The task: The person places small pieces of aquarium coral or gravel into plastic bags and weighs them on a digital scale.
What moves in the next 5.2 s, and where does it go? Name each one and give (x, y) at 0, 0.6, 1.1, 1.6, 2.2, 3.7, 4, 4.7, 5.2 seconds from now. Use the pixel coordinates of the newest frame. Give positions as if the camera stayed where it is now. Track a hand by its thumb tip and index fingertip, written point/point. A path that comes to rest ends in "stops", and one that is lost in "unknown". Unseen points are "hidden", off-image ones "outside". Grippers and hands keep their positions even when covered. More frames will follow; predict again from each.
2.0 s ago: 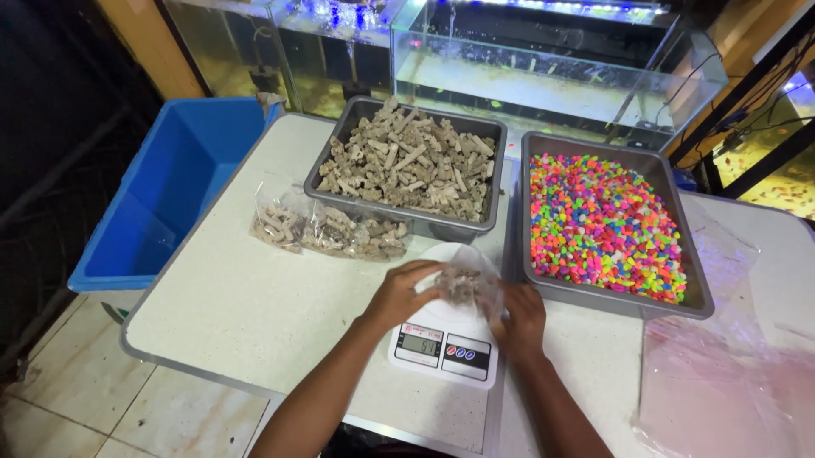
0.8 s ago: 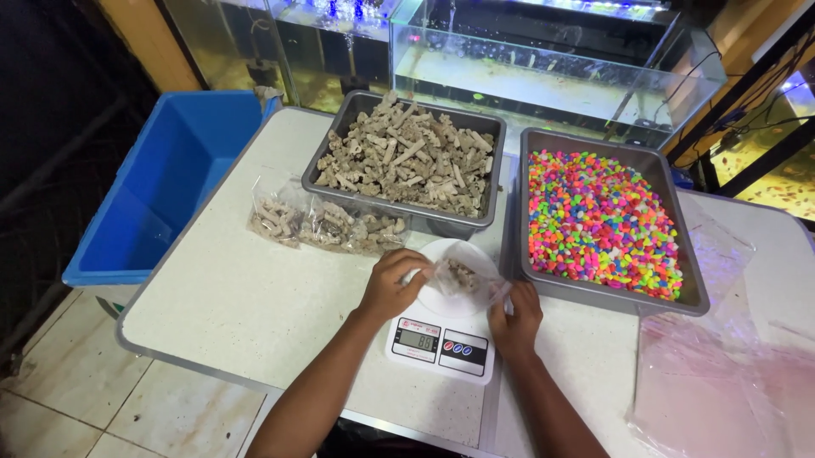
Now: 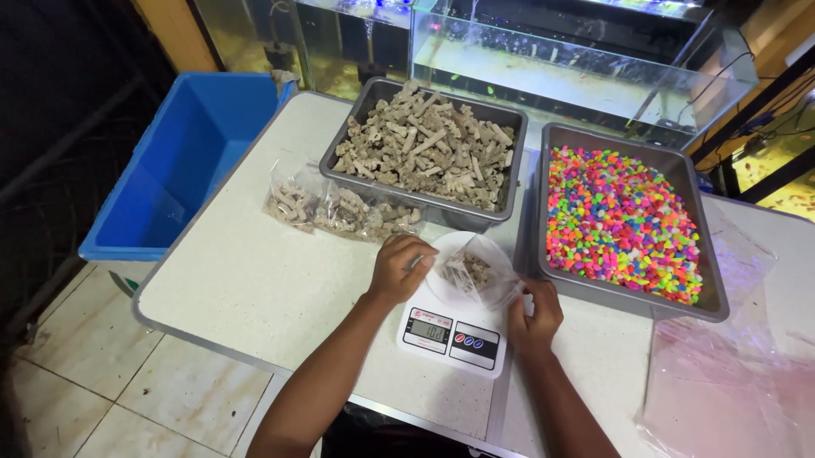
right hand: (520, 288)/(517, 281) (522, 290)/(518, 280) (539, 285)/(537, 277) (514, 184)/(521, 163) (504, 171)/(506, 159) (507, 245)/(511, 230) (549, 262)/(550, 261) (527, 283)/(527, 281) (525, 284)/(524, 282)

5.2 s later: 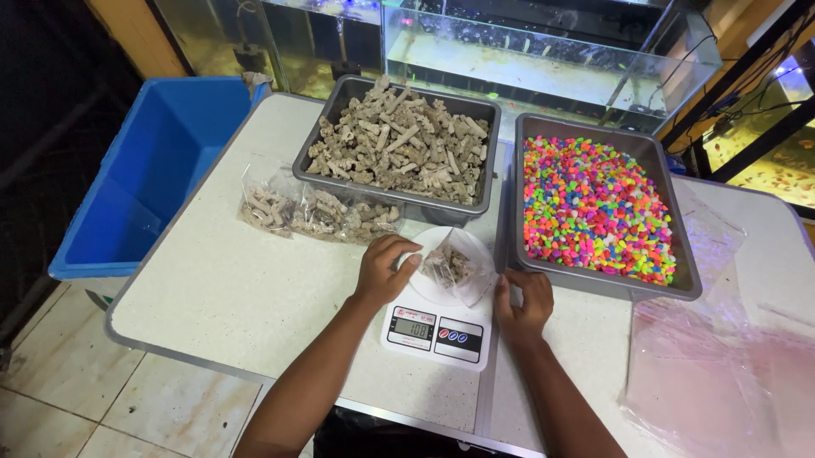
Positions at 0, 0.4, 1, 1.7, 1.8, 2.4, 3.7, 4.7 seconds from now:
right hand: (505, 276)/(504, 275) (504, 277)/(503, 276) (522, 256)/(523, 256) (479, 162)/(481, 161) (477, 162)/(478, 161) (487, 214)/(487, 212) (516, 229)/(512, 234) (507, 269)/(507, 274)

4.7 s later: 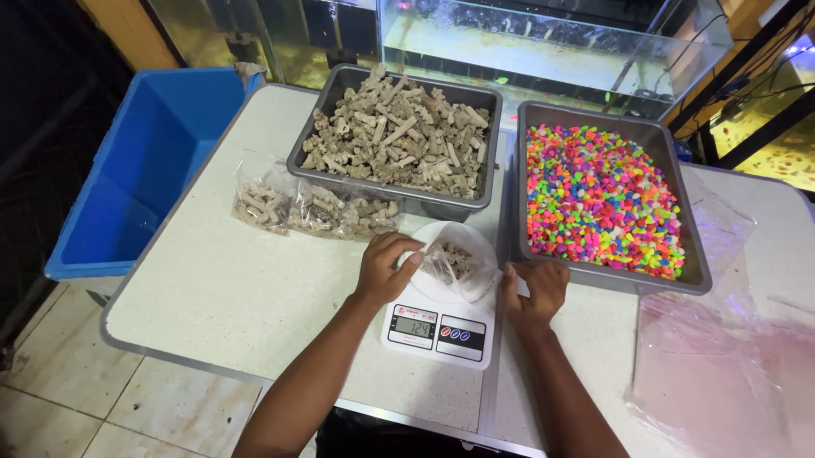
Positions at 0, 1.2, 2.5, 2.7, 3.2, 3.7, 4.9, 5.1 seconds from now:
left hand: (419, 252)/(423, 247) (422, 260)/(426, 251) (413, 248)/(416, 244) (413, 248)/(416, 245) (409, 258)/(412, 241) (418, 281)/(418, 238) (445, 254)/(438, 220) (434, 244)/(428, 220)
right hand: (509, 265)/(509, 270) (467, 139)/(477, 136) (470, 256)/(466, 236) (506, 228)/(508, 223) (516, 294)/(519, 268) (516, 302)/(518, 272) (481, 253)/(466, 245) (485, 250)/(471, 245)

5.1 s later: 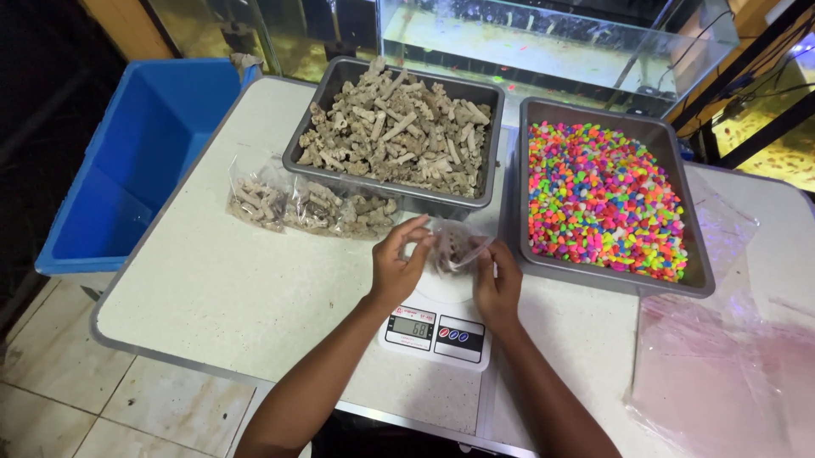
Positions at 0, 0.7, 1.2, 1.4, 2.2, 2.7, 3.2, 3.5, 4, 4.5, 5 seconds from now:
small beige coral piece: hidden hidden hidden hidden hidden (482, 149) (454, 231) hidden hidden hidden hidden
left hand: (431, 241)/(426, 217) (387, 238)/(401, 218) (390, 254)/(414, 230) (391, 254)/(414, 230) (403, 262)/(414, 233) (403, 261)/(412, 234) (405, 262)/(416, 235) (403, 258)/(414, 233) stops
right hand: (484, 248)/(469, 243) (517, 269)/(500, 263) (525, 274)/(507, 267) (524, 271)/(509, 266) (468, 151)/(479, 148) (486, 148)/(492, 152) (455, 226)/(460, 224) (460, 225)/(464, 219) (509, 273)/(510, 274) (503, 275)/(503, 272) (510, 269)/(511, 267)

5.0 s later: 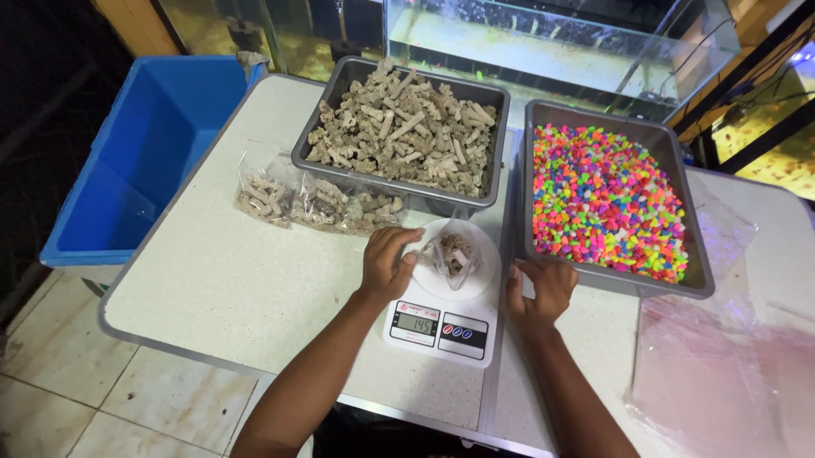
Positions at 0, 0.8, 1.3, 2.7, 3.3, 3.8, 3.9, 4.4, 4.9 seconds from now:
left hand: (411, 252)/(423, 231) (410, 251)/(422, 236) (405, 250)/(418, 241) (409, 246)/(422, 236) (405, 242)/(418, 232) (405, 241)/(419, 233) (406, 241)/(420, 232) (409, 240)/(424, 232) (406, 233)/(419, 228)
right hand: (514, 267)/(515, 266) (481, 154)/(490, 140) (471, 147)/(479, 131) (504, 227)/(501, 224) (504, 269)/(510, 264) (500, 269)/(507, 261) (500, 267)/(506, 261) (497, 260)/(505, 252) (500, 169)/(507, 159)

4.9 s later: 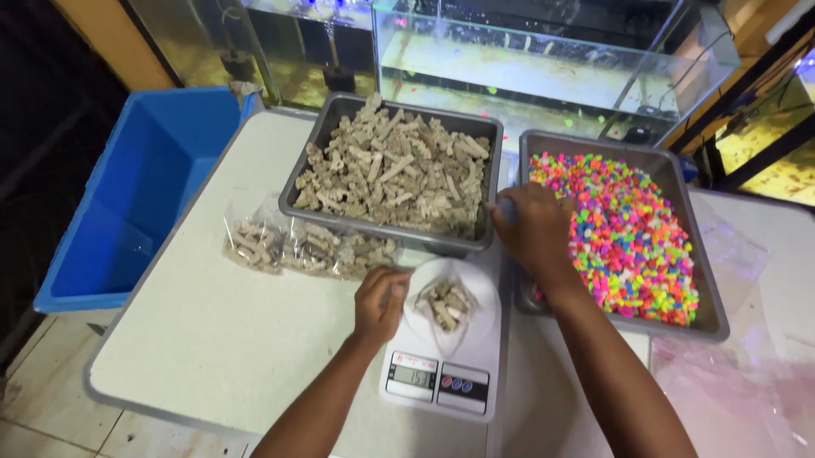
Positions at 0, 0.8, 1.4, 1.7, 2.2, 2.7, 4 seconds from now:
right hand: (495, 210)/(502, 200) (465, 186)/(478, 180) (458, 280)/(456, 266) (462, 283)/(447, 280) (514, 307)/(502, 311) (525, 305)/(527, 309) (452, 206)/(452, 201)

